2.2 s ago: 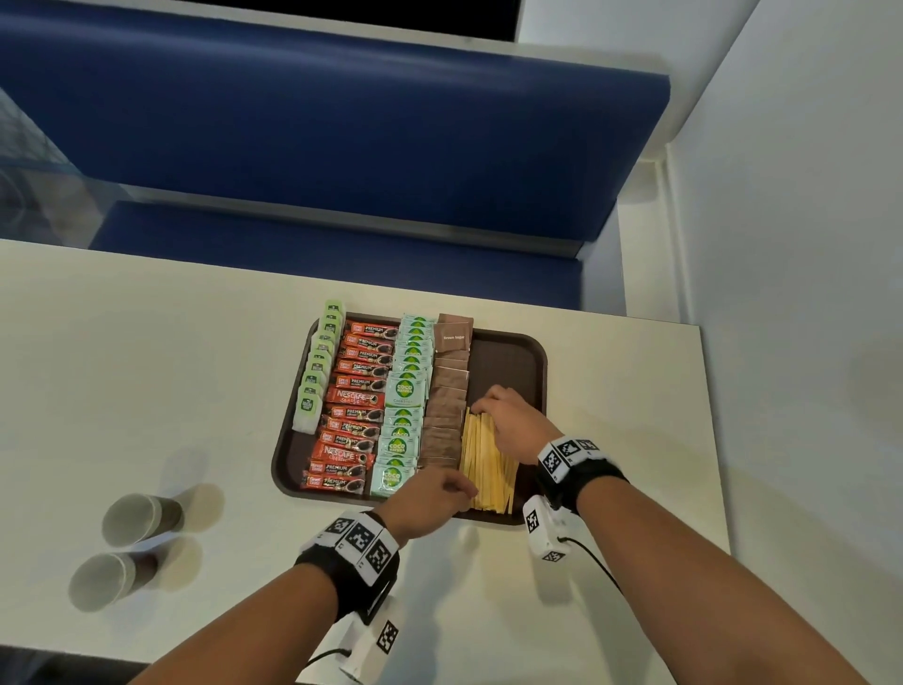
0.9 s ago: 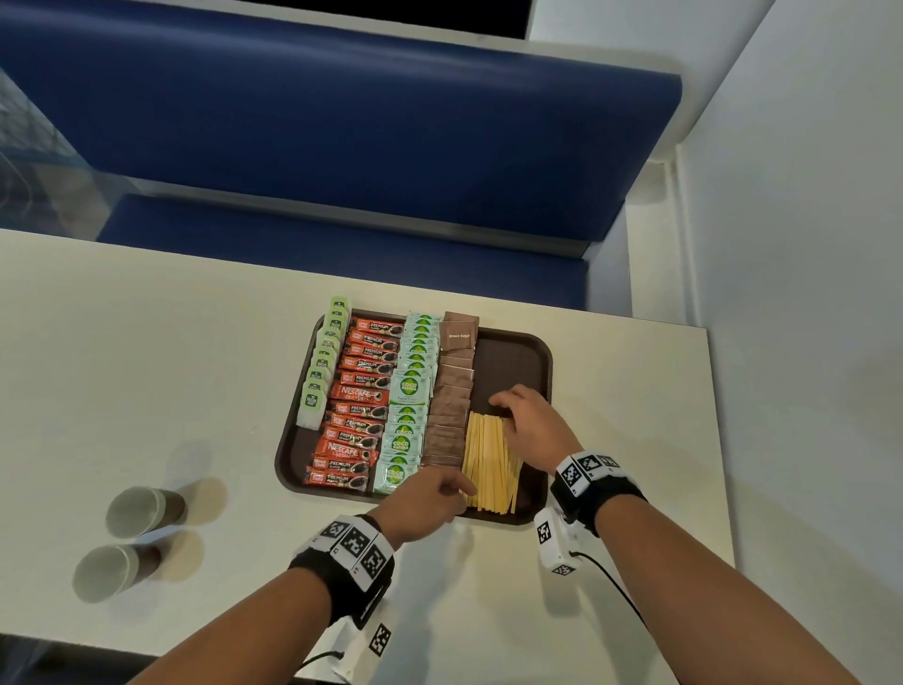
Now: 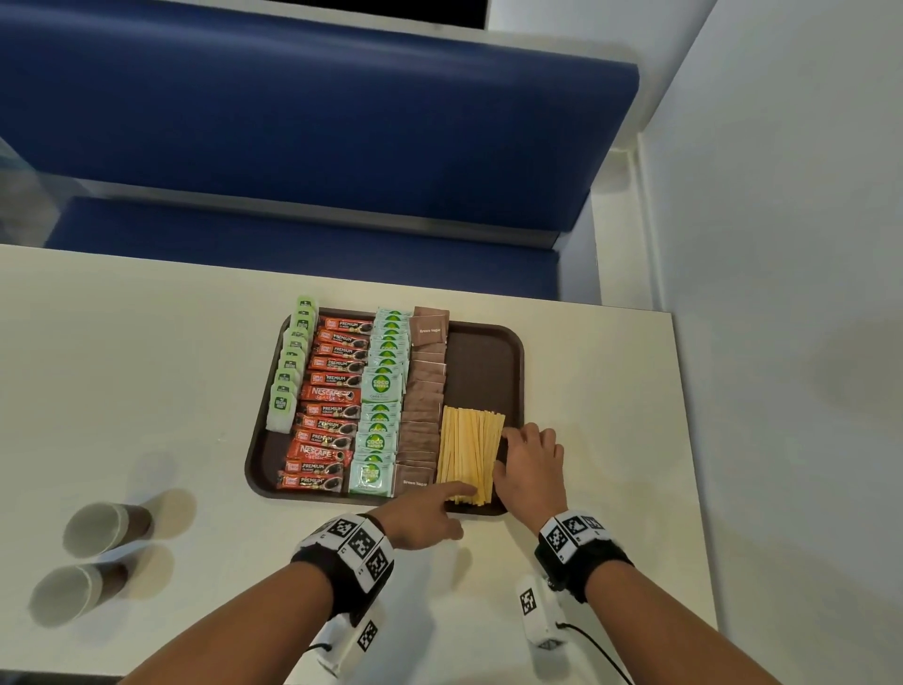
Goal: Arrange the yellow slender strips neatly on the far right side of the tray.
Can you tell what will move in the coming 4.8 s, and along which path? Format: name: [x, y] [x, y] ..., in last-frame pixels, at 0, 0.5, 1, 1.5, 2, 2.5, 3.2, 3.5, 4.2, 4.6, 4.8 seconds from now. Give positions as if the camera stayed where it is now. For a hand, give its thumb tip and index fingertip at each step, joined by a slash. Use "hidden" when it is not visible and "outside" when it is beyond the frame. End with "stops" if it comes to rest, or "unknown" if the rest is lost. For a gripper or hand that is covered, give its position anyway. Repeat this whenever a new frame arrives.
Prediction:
left hand: [464, 527]/[477, 485] [465, 499]/[462, 432] [469, 490]/[470, 428] [456, 480]/[456, 433] [401, 485]/[406, 465] [383, 480]/[389, 462] [371, 482]/[376, 465] [369, 479]/[374, 462] [339, 447]/[344, 432] [272, 393]/[275, 382] [241, 398]/[245, 383]
right hand: [499, 457]/[504, 431] [498, 466]/[501, 447] [500, 467]/[499, 442] [493, 428]/[470, 387] [482, 435]/[464, 399] [472, 435]/[449, 396] [469, 430]/[443, 396] [470, 427]/[455, 390] [470, 426]/[459, 396] [490, 412]/[492, 382] [521, 424]/[528, 398]

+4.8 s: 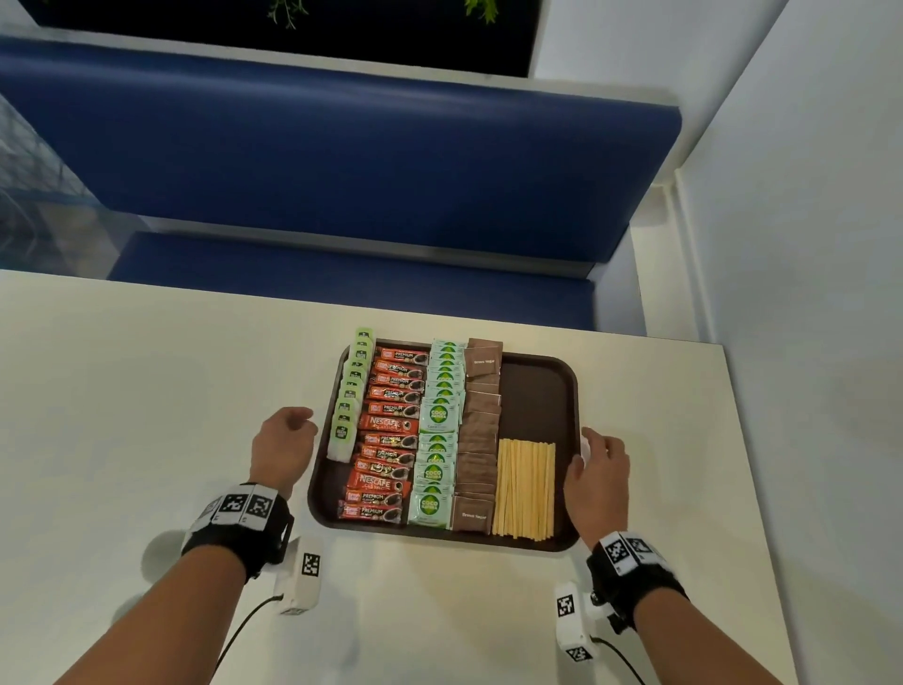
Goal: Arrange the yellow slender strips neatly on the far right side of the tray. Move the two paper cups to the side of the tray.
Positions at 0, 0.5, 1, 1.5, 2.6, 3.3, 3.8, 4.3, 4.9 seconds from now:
bunch of yellow slender strips: [525, 489] [524, 489] [609, 481] [670, 469] [687, 471] [687, 472] [697, 475] stops
brown tray with sachets: [446, 445] [443, 444] [528, 437] [592, 427] [608, 429] [610, 429] [616, 423] stops
left hand: [308, 427]/[309, 412] [325, 441]/[326, 427] [409, 427]/[416, 411] [473, 422]/[480, 407] [495, 425]/[500, 410] [493, 425]/[500, 412] [486, 423]/[484, 415] [367, 531]/[375, 521] [219, 645]/[189, 676]
right hand: [580, 457]/[585, 431] [579, 483]/[584, 443] [662, 479]/[668, 441] [716, 474]/[729, 427] [733, 476]/[752, 428] [732, 477]/[750, 428] [726, 475]/[744, 439] [509, 468]/[505, 467] [303, 578]/[294, 534]

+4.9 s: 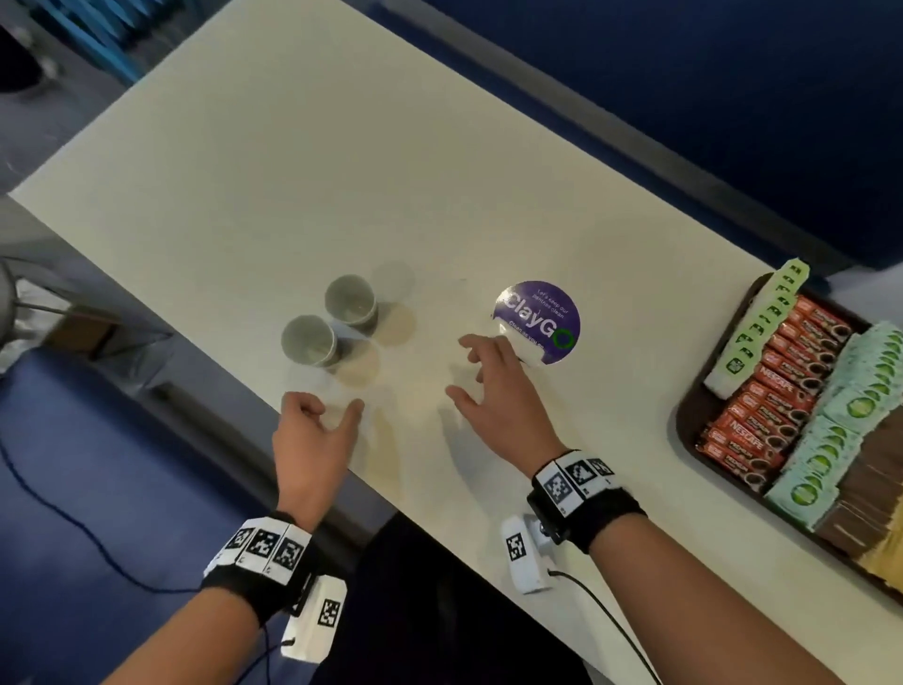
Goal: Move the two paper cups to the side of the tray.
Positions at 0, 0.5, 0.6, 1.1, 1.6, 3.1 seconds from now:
paper cup: [351, 302] [347, 305] [346, 304] [491, 307] [701, 332] [698, 324]
paper cup: [310, 342] [313, 343] [313, 341] [426, 336] [654, 375] [679, 371]
left hand: [359, 401]/[326, 409] [348, 367]/[293, 316] [345, 359]/[298, 314] [452, 360]/[419, 309] [657, 401]/[666, 359] [687, 396]/[687, 352]
right hand: [453, 390]/[460, 347] [367, 335]/[331, 261] [361, 335]/[323, 266] [483, 326]/[499, 266] [695, 354]/[717, 294] [706, 350]/[717, 282]

